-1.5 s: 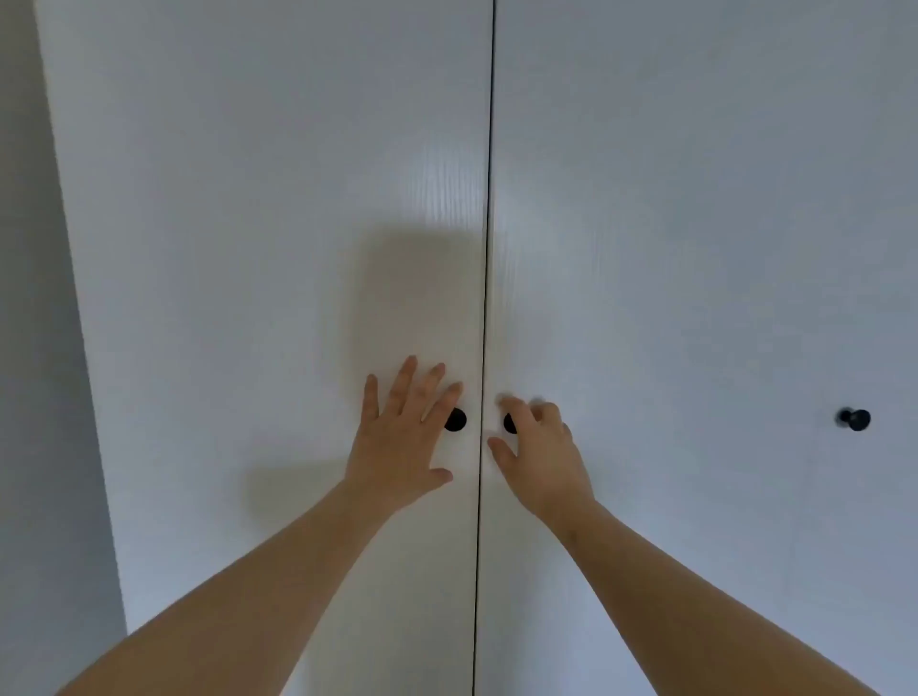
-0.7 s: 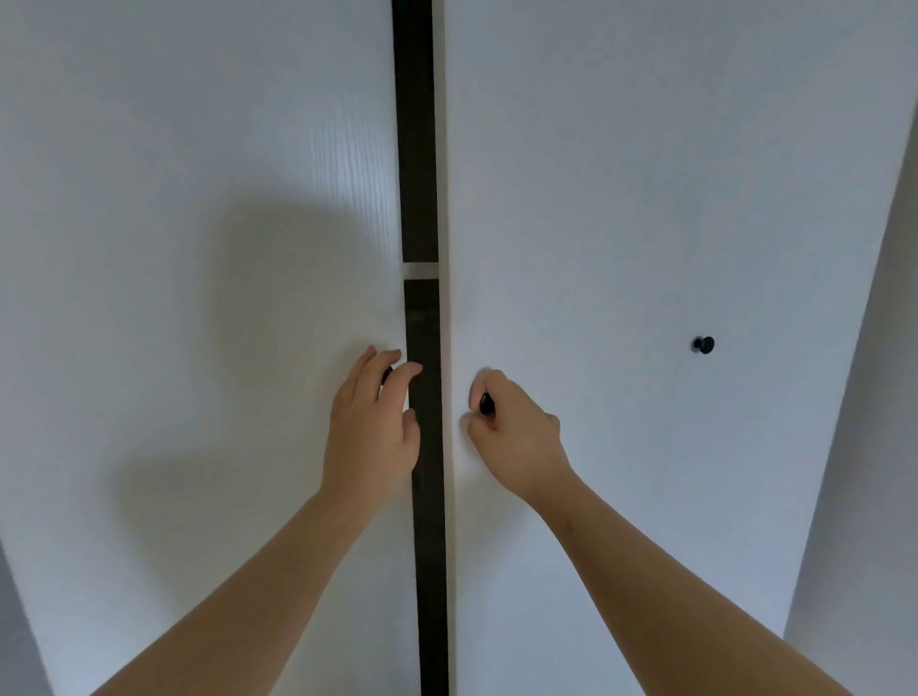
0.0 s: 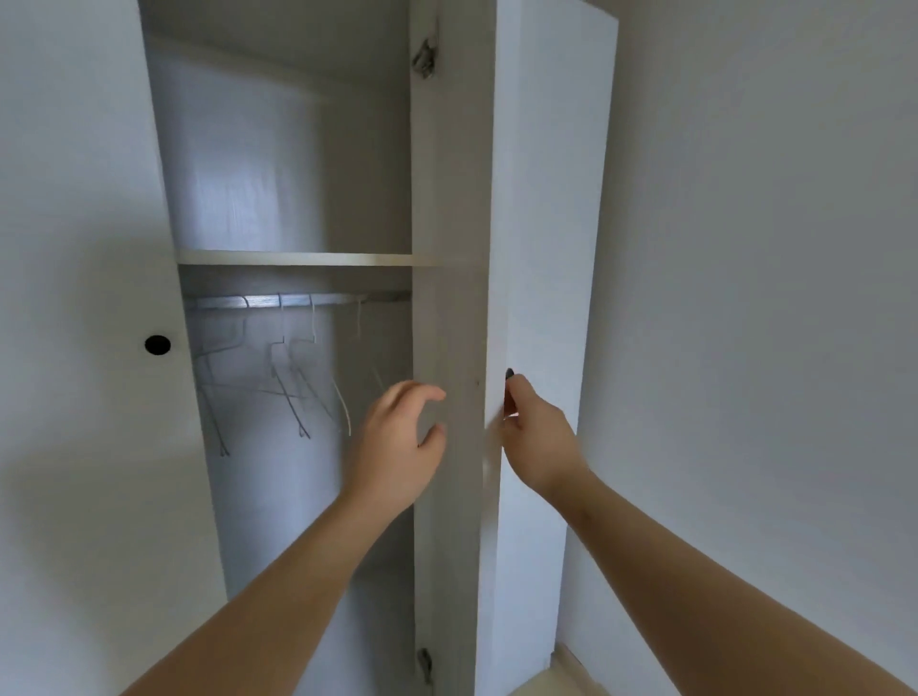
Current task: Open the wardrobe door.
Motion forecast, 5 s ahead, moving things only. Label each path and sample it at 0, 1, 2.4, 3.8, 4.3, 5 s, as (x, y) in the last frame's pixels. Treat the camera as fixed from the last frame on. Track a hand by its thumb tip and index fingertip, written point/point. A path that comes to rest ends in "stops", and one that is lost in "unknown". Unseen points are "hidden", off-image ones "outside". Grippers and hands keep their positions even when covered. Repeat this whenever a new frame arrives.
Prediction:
white wardrobe door (right-hinged): (470, 344) (521, 325) stops
white wardrobe door (left-hinged): (89, 359) (89, 359) outside hidden hidden hidden
left hand: (437, 417)/(443, 389) (355, 402)/(362, 372) (132, 372)/(117, 372) unknown
right hand: (509, 409)/(501, 416) (444, 408)/(431, 391) (241, 432)/(232, 410) outside outside outside

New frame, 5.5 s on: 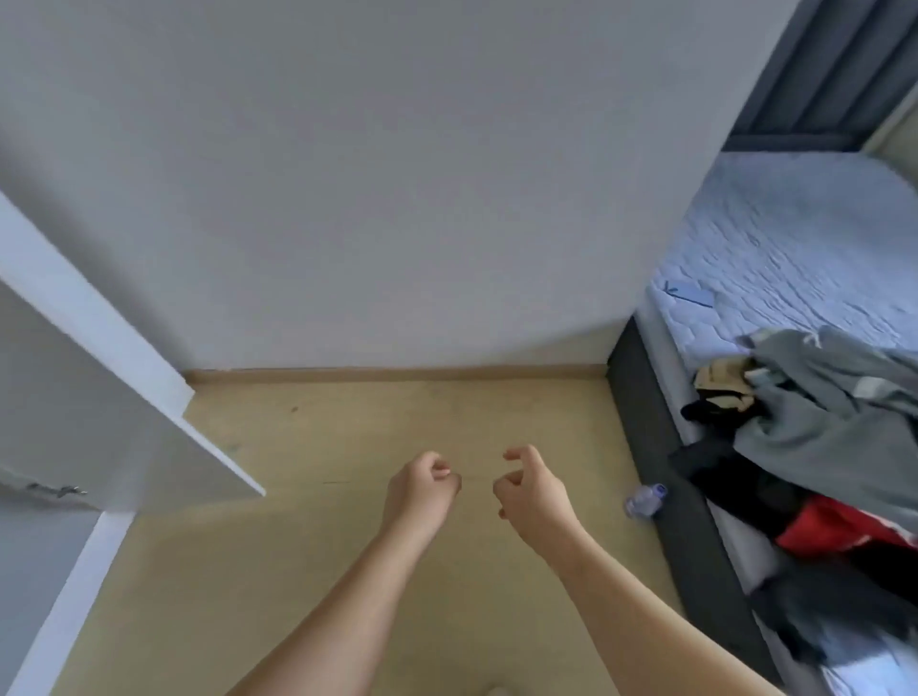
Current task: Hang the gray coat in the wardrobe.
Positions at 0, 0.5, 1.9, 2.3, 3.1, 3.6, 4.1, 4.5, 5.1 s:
gray coat: (839, 416) (839, 416) (839, 416) (867, 457) outside outside outside outside outside
left hand: (448, 470)/(452, 460) (723, 517)/(729, 513) outside outside outside outside outside outside outside
right hand: (501, 482)/(499, 454) (800, 585)/(792, 551) outside outside outside outside outside outside outside

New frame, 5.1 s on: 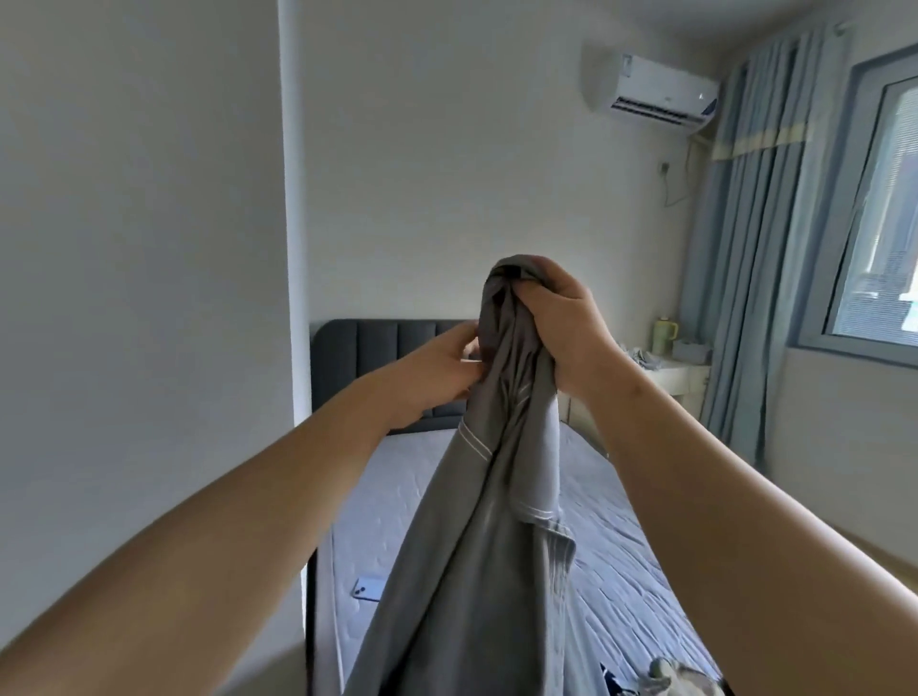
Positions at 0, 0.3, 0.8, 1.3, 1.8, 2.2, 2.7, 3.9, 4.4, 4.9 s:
gray coat: (480, 531) (486, 532) (305, 490) outside hidden hidden hidden hidden hidden hidden
left hand: (505, 366)/(517, 333) (448, 362)/(434, 365) (258, 290)/(245, 294) outside unknown
right hand: (510, 286)/(495, 270) (507, 327)/(494, 315) (359, 267)/(338, 259) (83, 462)/(69, 472) unknown

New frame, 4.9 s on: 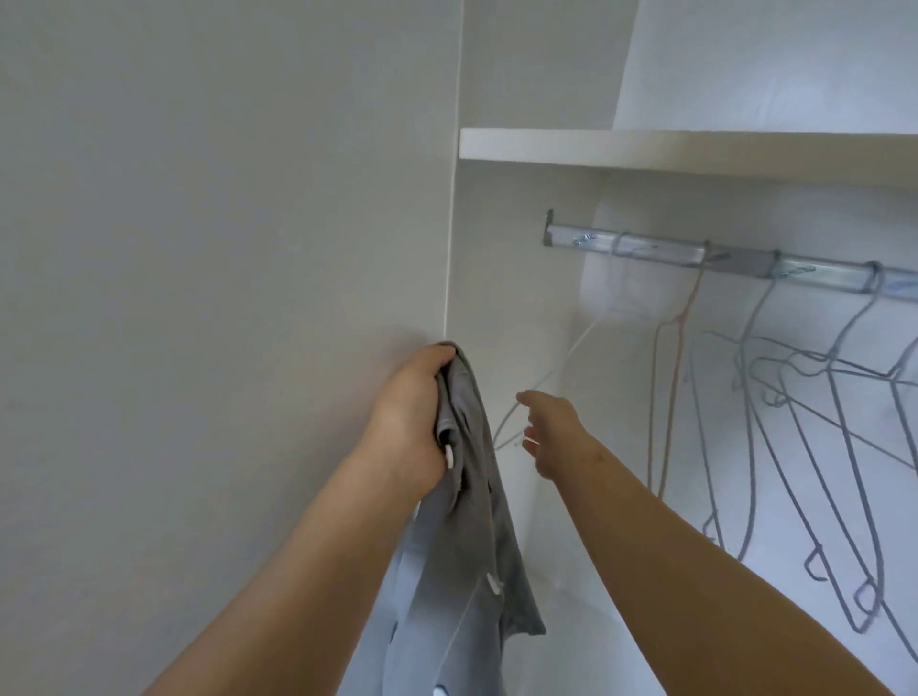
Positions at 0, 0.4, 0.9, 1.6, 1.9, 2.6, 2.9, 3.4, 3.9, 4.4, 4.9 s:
gray coat: (459, 552) (486, 507) (455, 646) outside outside outside outside outside outside outside outside
white wire hanger: (588, 344) (580, 334) (582, 399) outside outside hidden outside outside outside outside (897, 660)
left hand: (455, 344)/(472, 366) (462, 340)/(479, 356) (467, 389)/(480, 414) (855, 561)/(886, 630) outside (711, 494)/(691, 494) (814, 495)/(843, 551) outside outside unknown
right hand: (514, 398)/(524, 404) (543, 375)/(544, 368) (553, 472)/(555, 487) outside outside unknown

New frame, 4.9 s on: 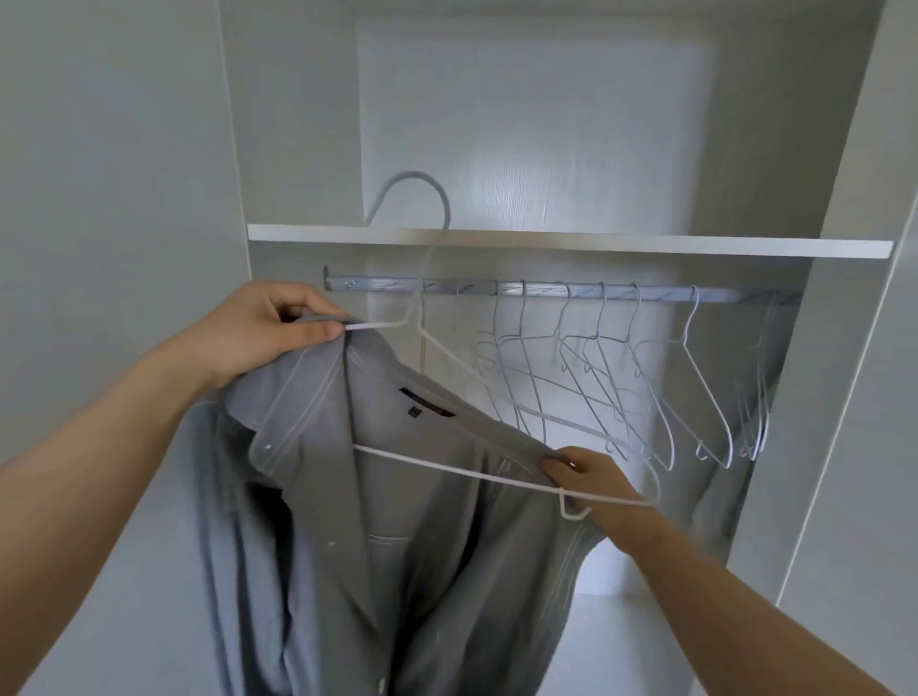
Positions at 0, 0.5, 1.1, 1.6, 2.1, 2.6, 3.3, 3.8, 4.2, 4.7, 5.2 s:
gray coat: (394, 531) (416, 555) (462, 555) (466, 565) (469, 579) (485, 594) (423, 552) (359, 429) (354, 434) (348, 443) (354, 437)
white wire hanger: (423, 380) (422, 463) (488, 403) (498, 420) (480, 417) (496, 436) (384, 390) (347, 282) (346, 287) (341, 302) (349, 308)
left hand: (339, 329)/(351, 325) (371, 392)/(379, 391) (413, 376)/(417, 370) (431, 417)/(421, 426) (448, 406)/(435, 424) (444, 438)/(444, 434) (332, 409)/(344, 400) (319, 332)/(329, 324) (321, 354)/(325, 342) (319, 370)/(319, 358) (351, 439)/(354, 431)
right hand: (542, 461)/(535, 473) (563, 482)/(575, 500) (530, 404)/(544, 391) (520, 428)/(538, 444) (527, 415)/(527, 440) (540, 424)/(576, 473) (413, 444)/(405, 444) (355, 333)/(342, 332) (348, 338)/(339, 332) (336, 357)/(329, 354) (379, 432)/(376, 435)

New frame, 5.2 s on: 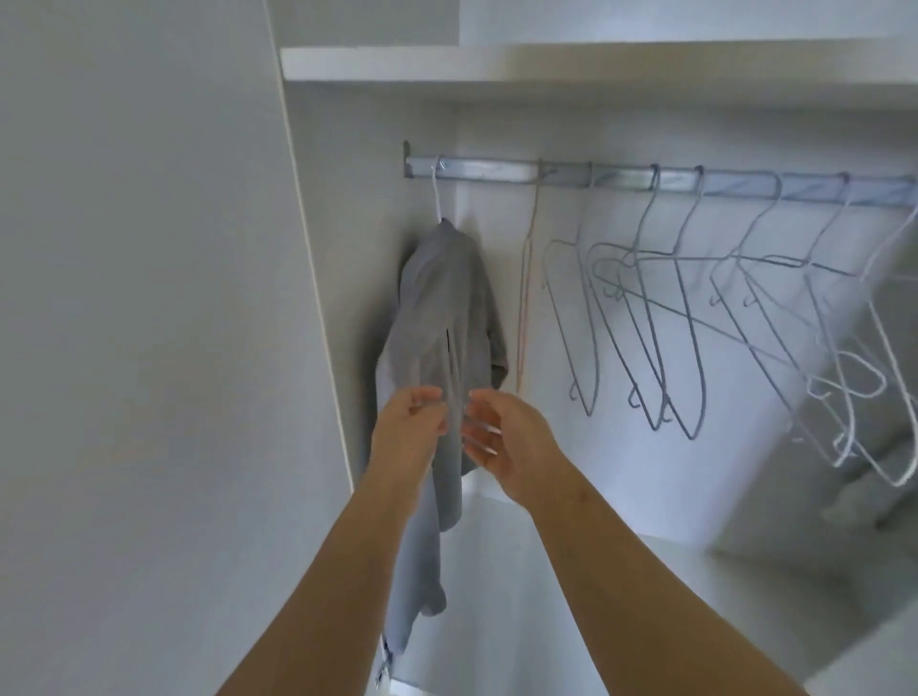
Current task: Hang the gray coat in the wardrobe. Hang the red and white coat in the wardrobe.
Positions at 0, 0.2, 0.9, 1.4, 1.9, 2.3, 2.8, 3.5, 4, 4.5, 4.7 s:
left hand: (435, 400)/(440, 391) (494, 528)/(506, 521) outside unknown
right hand: (473, 398)/(469, 400) (545, 543)/(532, 543) outside unknown

